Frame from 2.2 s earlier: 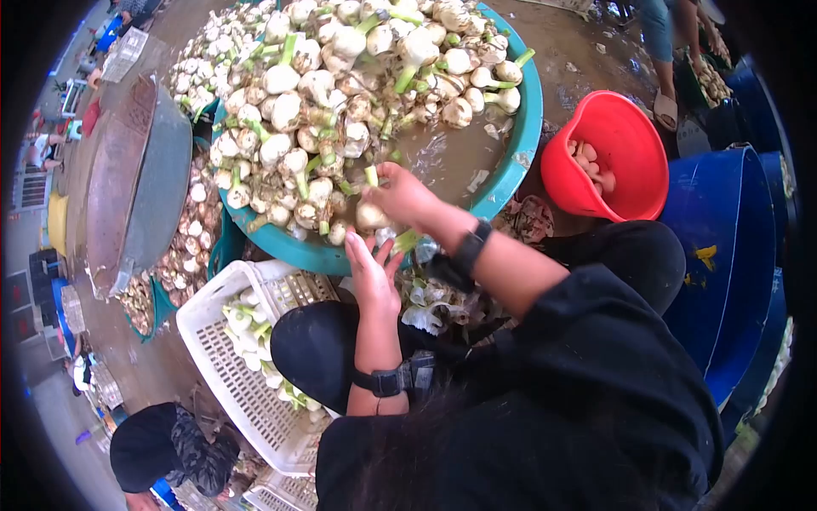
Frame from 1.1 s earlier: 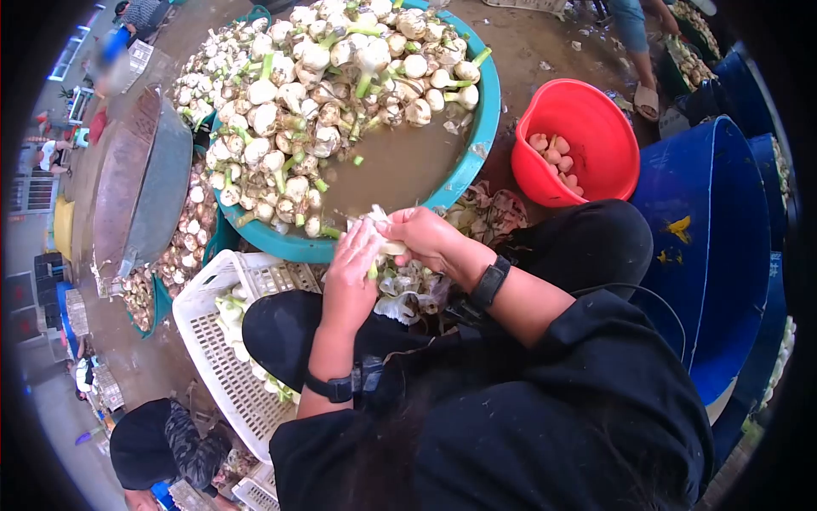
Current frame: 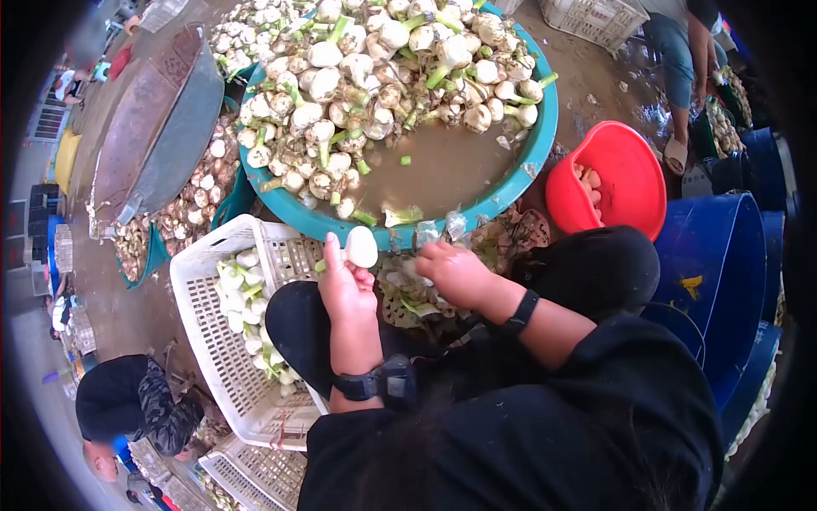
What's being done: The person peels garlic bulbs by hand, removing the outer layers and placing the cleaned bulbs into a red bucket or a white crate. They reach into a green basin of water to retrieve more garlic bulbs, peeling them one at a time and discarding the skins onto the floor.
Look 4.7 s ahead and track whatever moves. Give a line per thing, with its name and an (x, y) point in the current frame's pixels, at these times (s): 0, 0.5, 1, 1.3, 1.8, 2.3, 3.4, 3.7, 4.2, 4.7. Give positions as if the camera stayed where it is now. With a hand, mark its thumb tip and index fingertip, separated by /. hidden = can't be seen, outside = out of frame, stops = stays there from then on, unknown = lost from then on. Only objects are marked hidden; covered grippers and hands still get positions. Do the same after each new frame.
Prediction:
garlic bulb with green stem: (361, 247) (207, 315) hidden hidden hidden hidden hidden hidden hidden hidden
garlic bulb with green stem: hidden hidden (379, 229) (392, 240) (408, 238) (382, 243) hidden hidden hidden hidden
garlic bulb with green stem: hidden hidden hidden hidden hidden hidden hidden hidden (385, 245) (407, 262)
left hand: (330, 230)/(345, 248) (222, 292)/(194, 301) (379, 209)/(376, 212) (378, 218)/(390, 218) (406, 256)/(401, 237) (390, 254)/(377, 251) (352, 204)/(349, 207) (325, 219)/(322, 220) (379, 214)/(381, 220) (409, 238)/(407, 215)
right hand: (429, 275)/(418, 259) (346, 204)/(365, 209) (388, 251)/(403, 255) (410, 228)/(403, 249) (414, 230)/(411, 240) (399, 247)/(411, 245) (425, 275)/(438, 268) (371, 209)/(367, 204) (408, 247)/(410, 240) (419, 248)/(425, 252)

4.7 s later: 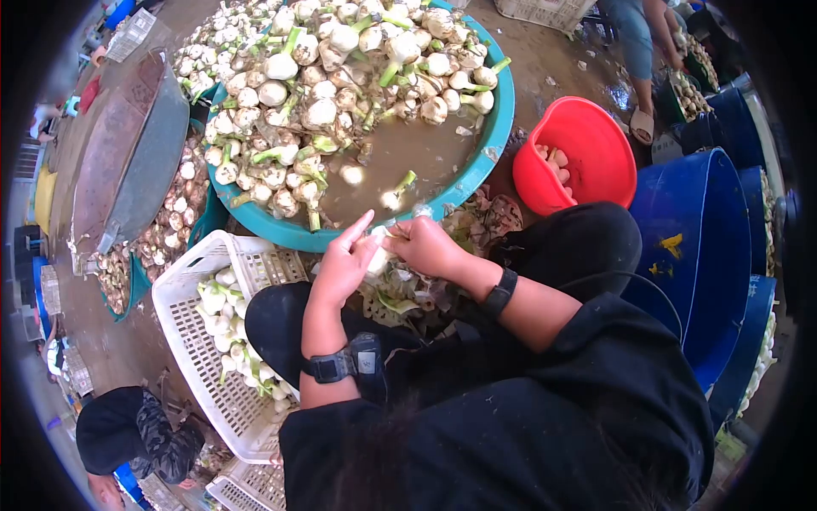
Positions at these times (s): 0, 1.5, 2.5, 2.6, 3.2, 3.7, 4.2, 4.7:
garlic bulb with green stem: (375, 255) (359, 232) (341, 228) (325, 231) (288, 262) hidden hidden hidden
garlic bulb with green stem: (352, 174) (352, 174) (352, 174) (352, 174) (352, 174) (347, 194) (350, 240) (360, 254)
small peeling knife: (391, 234) hidden hidden hidden (374, 225) stops
left hand: (373, 230)/(370, 209) (339, 206)/(359, 214) (319, 233)/(329, 224) (302, 236)/(321, 228) (252, 255)/(266, 247) (306, 222)/(310, 222) (339, 218)/(353, 215) (363, 229)/(363, 223)
right hand: (385, 240)/(393, 244) (382, 245)/(385, 245) (405, 225)/(390, 220) (433, 202)/(412, 200) (346, 216)/(360, 244) (353, 198)/(369, 198) (367, 244)/(377, 251) (368, 245)/(371, 234)

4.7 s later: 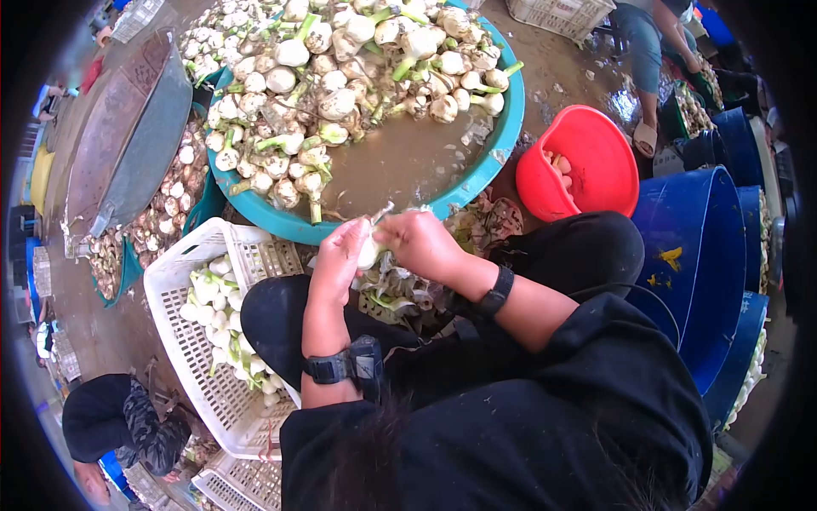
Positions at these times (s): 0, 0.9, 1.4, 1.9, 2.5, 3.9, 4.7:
garlic bulb with green stem: (366, 250) (318, 231) (318, 232) (320, 231) hidden hidden hidden
garlic bulb with green stem: (310, 183) (310, 183) (310, 183) (310, 183) (309, 182) (369, 241) (346, 221)
small peeling knife: (380, 215) (391, 245) hidden hidden hidden hidden hidden
left hand: (370, 225)/(369, 218) (293, 226)/(310, 226) (290, 228)/(298, 242) (297, 229)/(305, 246) (189, 302)/(210, 290) (386, 257)/(374, 209) (351, 241)/(345, 229)
right hand: (375, 241)/(378, 229) (390, 249)/(403, 241) (396, 235)/(408, 236) (353, 238)/(363, 236) (297, 192)/(313, 197) (391, 227)/(386, 230) (367, 227)/(382, 226)

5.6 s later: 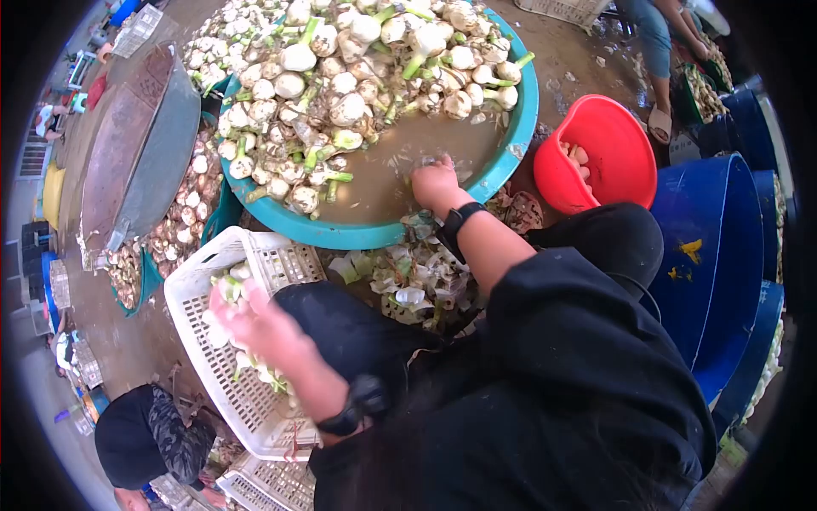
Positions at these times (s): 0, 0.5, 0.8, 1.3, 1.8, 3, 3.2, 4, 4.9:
garlic bulb with green stem: (382, 222) (367, 245) (380, 241) (404, 230) (335, 249) (337, 257) (345, 247) (324, 254) hidden
garlic bulb with green stem: hidden hidden hidden (349, 116) (349, 116) (349, 116) (349, 116) (349, 116) (331, 143)
left hand: (247, 281)/(221, 281) (362, 214)/(376, 219) (371, 215)/(386, 212) (416, 248)/(412, 220) (332, 245)/(342, 231) (299, 249)/(319, 245) (332, 245)/(322, 259) (292, 252)/(294, 259) (287, 219)/(290, 217)
right hand: (420, 189)/(417, 171) (405, 249)/(413, 249) (399, 233)/(395, 241) (418, 215)/(410, 225) (467, 235)/(452, 233) (419, 233)/(432, 232) (371, 247)/(382, 243) (400, 239)/(412, 241) (344, 138)/(358, 153)

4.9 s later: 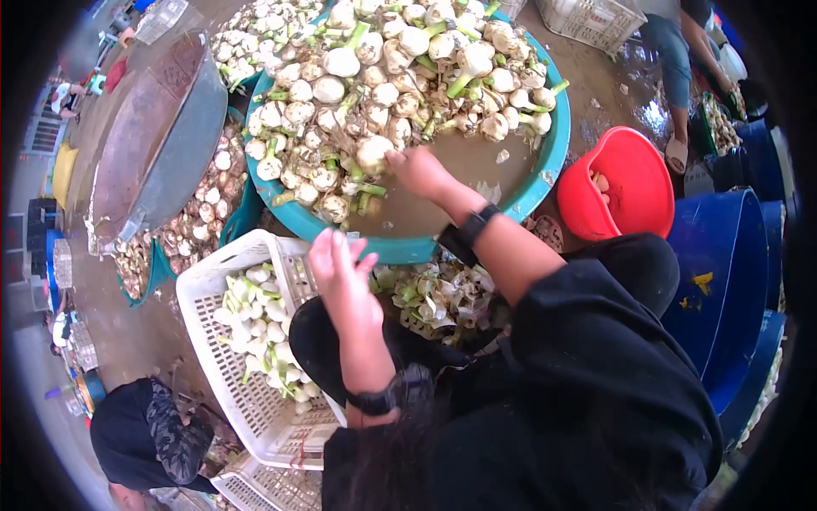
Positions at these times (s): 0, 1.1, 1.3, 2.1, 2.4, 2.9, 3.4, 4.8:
garlic bulb with green stem: (374, 155) (409, 268) (417, 258) (250, 322) (264, 391) stops
garlic bulb with green stem: hidden hidden hidden hidden hidden (385, 239) (405, 256) (361, 264)
left hand: (333, 232)/(331, 228) (423, 248)/(414, 225) (446, 284)/(433, 233) (219, 324)/(229, 311) (278, 282)/(274, 272) (378, 214)/(383, 222) (388, 235)/(399, 230) (334, 264)/(341, 271)
right hand: (388, 152)/(398, 167) (433, 251)/(434, 261) (438, 234)/(434, 248) (452, 265)/(443, 258) (356, 160)/(351, 143) (409, 260)/(420, 259) (423, 248)/(415, 259) (453, 268)/(471, 271)

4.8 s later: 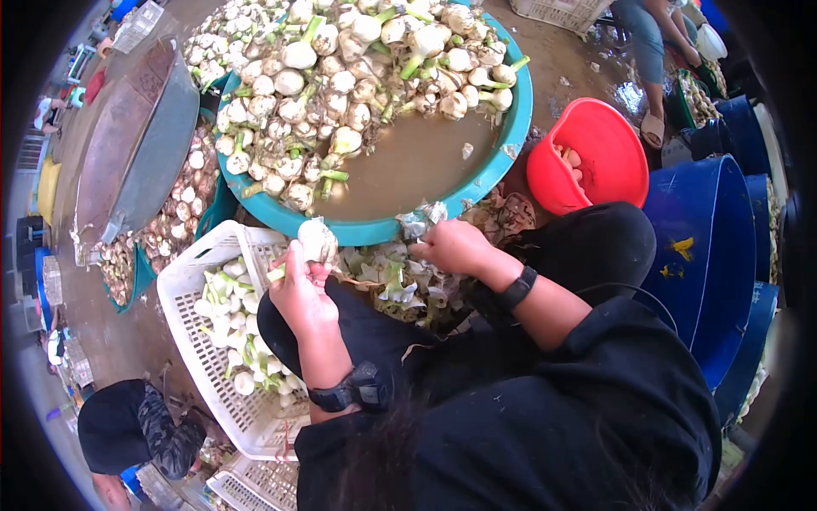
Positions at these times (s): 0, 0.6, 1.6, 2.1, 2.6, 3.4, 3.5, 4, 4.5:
garlic bulb with green stem: hidden hidden hidden (339, 227) (376, 227) (329, 250) (338, 249) (646, 164) hidden
small peeling knife: (416, 240) (376, 242) hidden hidden (411, 198) (417, 231) (418, 235) hidden hidden
left hand: (289, 242)/(297, 249) (277, 251)/(290, 266) (250, 257)/(262, 255) (328, 198)/(334, 203) (388, 234)/(380, 221) (310, 239)/(325, 235) (315, 231)/(332, 229) (335, 224)/(329, 223) (329, 209)/(325, 205)
right hand: (409, 242)/(430, 244) (387, 244)/(407, 242) (307, 169)/(322, 173) (362, 236)/(373, 237) (389, 210)/(393, 221) (480, 173)/(457, 174) (410, 246)/(423, 229) (331, 150)/(320, 143) (361, 218)/(361, 199)

